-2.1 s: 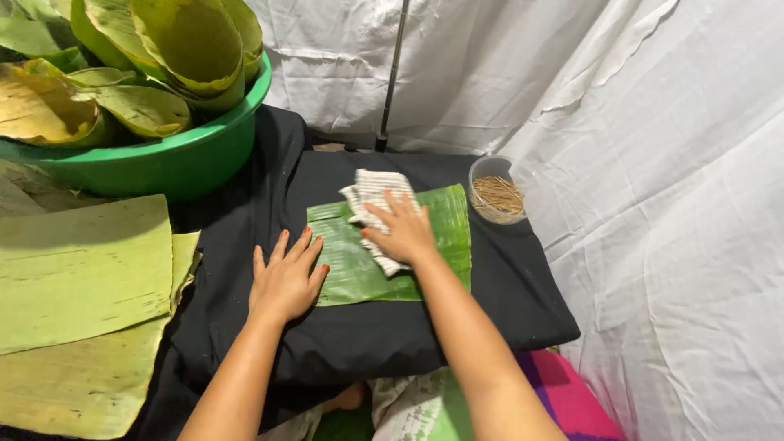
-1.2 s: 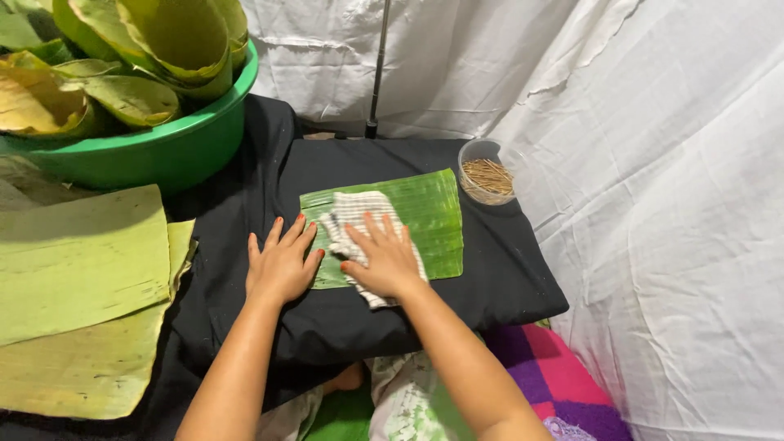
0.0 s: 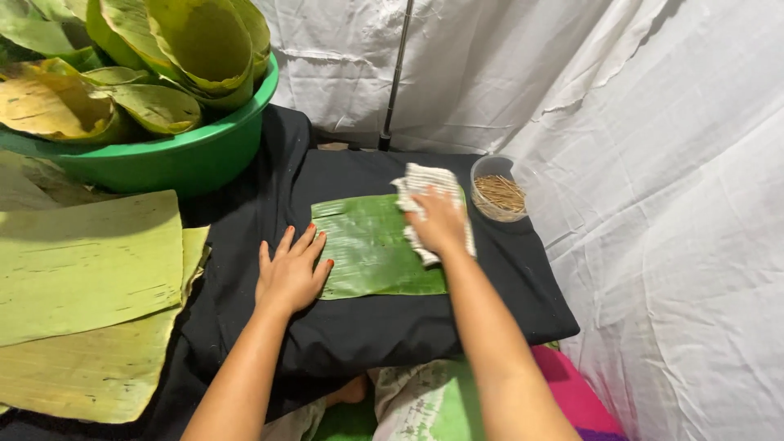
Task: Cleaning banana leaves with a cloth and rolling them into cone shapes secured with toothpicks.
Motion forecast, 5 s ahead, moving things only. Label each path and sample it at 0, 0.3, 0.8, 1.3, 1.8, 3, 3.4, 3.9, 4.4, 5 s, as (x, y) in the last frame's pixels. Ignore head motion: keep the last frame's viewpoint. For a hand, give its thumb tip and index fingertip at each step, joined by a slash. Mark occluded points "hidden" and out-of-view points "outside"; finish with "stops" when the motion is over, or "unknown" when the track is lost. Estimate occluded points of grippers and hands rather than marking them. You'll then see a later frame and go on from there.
white checked cloth: (431, 202) (444, 205) (414, 250) (518, 268) (552, 288) (541, 283) stops
glossy green banana leaf: (382, 245) (389, 244) (393, 236) (397, 244) (399, 248) (405, 253) (413, 274) (391, 250) (383, 240) (383, 235)
left hand: (325, 262)/(322, 239) (325, 260)/(321, 236) (328, 260)/(324, 235) (329, 264)/(323, 229) (333, 306)/(338, 282) (306, 273)/(319, 270) (295, 223)/(307, 213) (308, 200)/(314, 197) (309, 195)/(314, 193) (326, 198)/(327, 188)
right hand: (407, 212)/(411, 195) (453, 206)/(447, 192) (387, 277)/(386, 247) (526, 263)/(524, 252) (495, 288)/(492, 277) (499, 265)/(491, 264) (510, 211)/(504, 206) (447, 194)/(443, 190) (434, 192)/(429, 183) (457, 260)/(441, 257)

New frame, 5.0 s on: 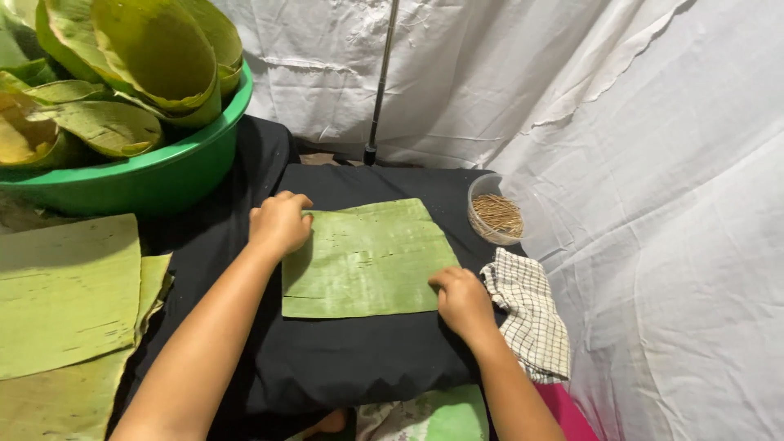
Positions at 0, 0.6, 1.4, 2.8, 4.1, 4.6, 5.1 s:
glossy green banana leaf: (368, 260) (384, 273) (371, 283) (371, 268) (393, 273) (393, 258) (391, 279)
left hand: (307, 220)/(309, 209) (366, 218)/(377, 217) (351, 240)/(364, 238) (302, 302)/(313, 297) (367, 303)/(374, 262) (362, 295)/(365, 257) (377, 312)/(383, 287)
right hand: (446, 287)/(429, 284) (452, 303)/(440, 290) (424, 259)/(413, 274) (390, 290)/(389, 262) (404, 295)/(419, 296) (434, 271)/(441, 268) (438, 262)/(429, 274)

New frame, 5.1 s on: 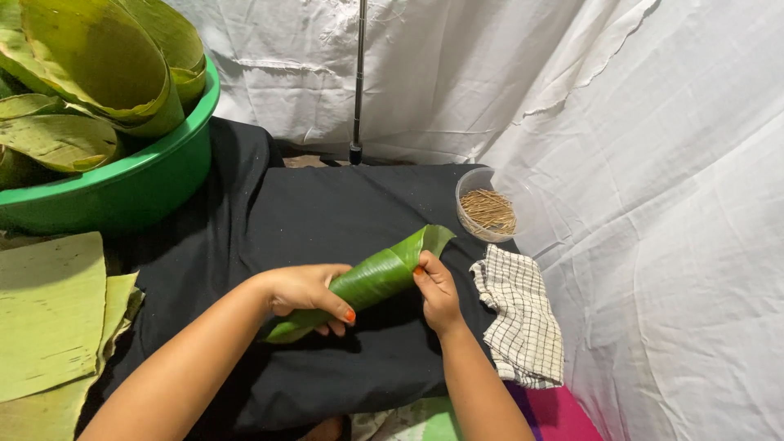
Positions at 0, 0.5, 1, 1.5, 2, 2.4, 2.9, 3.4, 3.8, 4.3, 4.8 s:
glossy green banana leaf: (368, 282) (369, 290) (376, 290) (366, 191) (334, 187) (309, 192) (299, 193) (304, 188) (334, 174) (366, 170) (409, 160)
left hand: (352, 318)/(361, 290) (350, 324)/(368, 307) (361, 310)/(367, 317) (385, 239)/(391, 218) (376, 228)/(365, 199) (362, 215)/(361, 218) (363, 219)/(363, 220) (360, 221)/(358, 226) (388, 238)/(374, 219) (389, 240)/(380, 209) (428, 221)/(415, 197)
right hand: (416, 262)/(407, 276) (418, 276)/(414, 284) (421, 281)/(421, 289) (424, 255)/(426, 238) (380, 277)/(388, 269) (380, 264)/(382, 264) (378, 254)/(376, 258) (361, 272)/(374, 272) (386, 263)/(401, 266) (387, 270)/(401, 264) (448, 249)/(448, 247)

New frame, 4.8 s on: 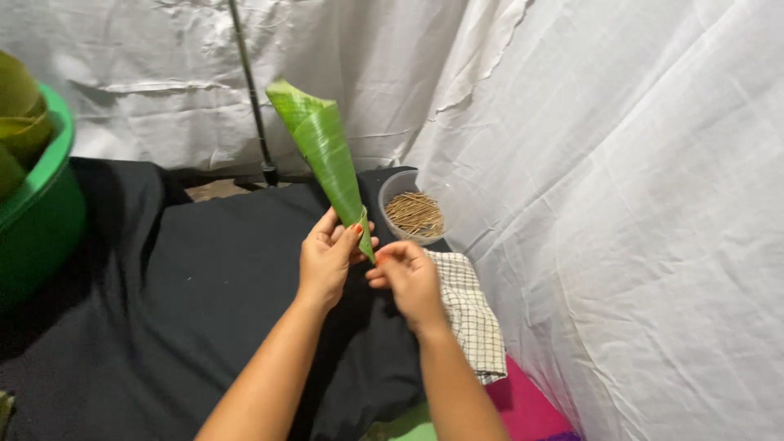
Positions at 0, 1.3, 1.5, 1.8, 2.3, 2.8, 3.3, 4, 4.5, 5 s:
glossy green banana leaf: (328, 165) (342, 167) (339, 165) (337, 164) (336, 163) (338, 163) (340, 163) (331, 152) (336, 148) (336, 146)
wooden toothpick: hidden hidden hidden hidden hidden (414, 187) (419, 181) (381, 213) stops
left hand: (357, 229)/(342, 204) (371, 218)/(354, 201) stops
right hand: (382, 256)/(382, 254) (417, 227)/(419, 227) (415, 219)/(416, 220) (414, 203)/(412, 201) (407, 203)/(404, 201) (422, 196)/(416, 194) (426, 182)/(418, 183) (394, 211)/(384, 212) stops

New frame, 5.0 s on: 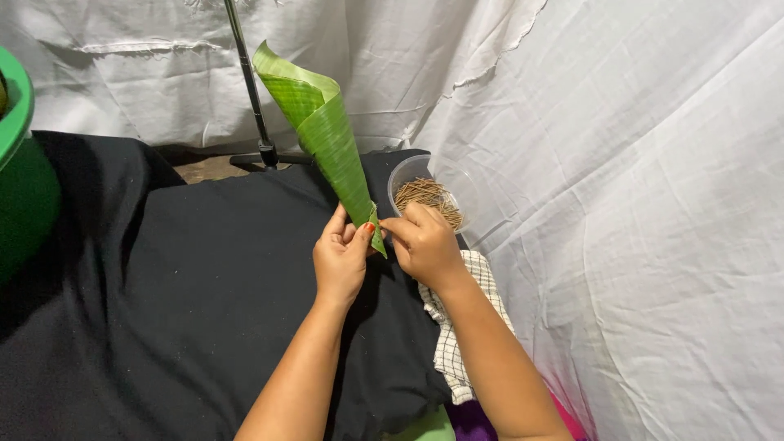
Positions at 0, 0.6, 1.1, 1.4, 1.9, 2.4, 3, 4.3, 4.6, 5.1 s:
glossy green banana leaf: (328, 142) (342, 163) (345, 163) (345, 160) (359, 162) (364, 154) (365, 145) (436, 184) (381, 214) outside
wooden toothpick: (379, 223) (396, 221) (391, 221) (390, 221) (396, 221) (397, 221) (398, 224) (408, 275) (352, 306) (7, 319)
left hand: (369, 227)/(344, 200) (371, 223)/(362, 201) (373, 226)/(367, 202) (377, 227)/(370, 203) (386, 233)/(376, 202) (386, 240)/(378, 202) (389, 241)/(381, 203) (396, 273)/(401, 231) (339, 310)/(350, 262) outside
right hand: (392, 222)/(384, 227) (406, 214)/(406, 209) (398, 216)/(401, 217) (398, 214)/(404, 216) (403, 215)/(403, 217) (405, 218)/(403, 219) (396, 228)/(400, 229) (479, 179)/(430, 163) (460, 175)/(397, 158) (223, 129)/(138, 105)

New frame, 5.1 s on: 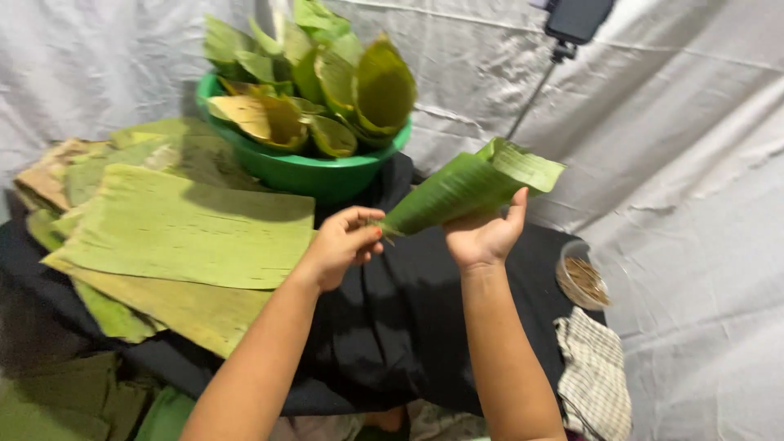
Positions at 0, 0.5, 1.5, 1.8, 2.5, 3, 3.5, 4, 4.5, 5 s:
glossy green banana leaf: (472, 190) (399, 128) (310, 115) (303, 128) (293, 130) (284, 131) stops
pale green banana leaf: (190, 230) (190, 230) (190, 230) (190, 230) (190, 230) (190, 230) (214, 254) (216, 260) (311, 268) (428, 301)
left hand: (378, 231)/(382, 214) (318, 146)/(317, 130) (300, 118)/(284, 100) (289, 143)/(287, 116) (295, 159)/(295, 141) (177, 205)/(175, 184) (64, 302)/(50, 281) (63, 313)/(47, 290) (172, 308)/(200, 283) (336, 328)/(346, 305)
right hand: (527, 189)/(490, 170) (454, 139)/(433, 120) (312, 165)/(338, 122) (325, 178)/(351, 130) (325, 190)/(324, 142) (328, 228)/(342, 187) (290, 292)/(283, 276) (298, 300)/(290, 285) (402, 327)/(401, 309) (516, 367)/(515, 350)

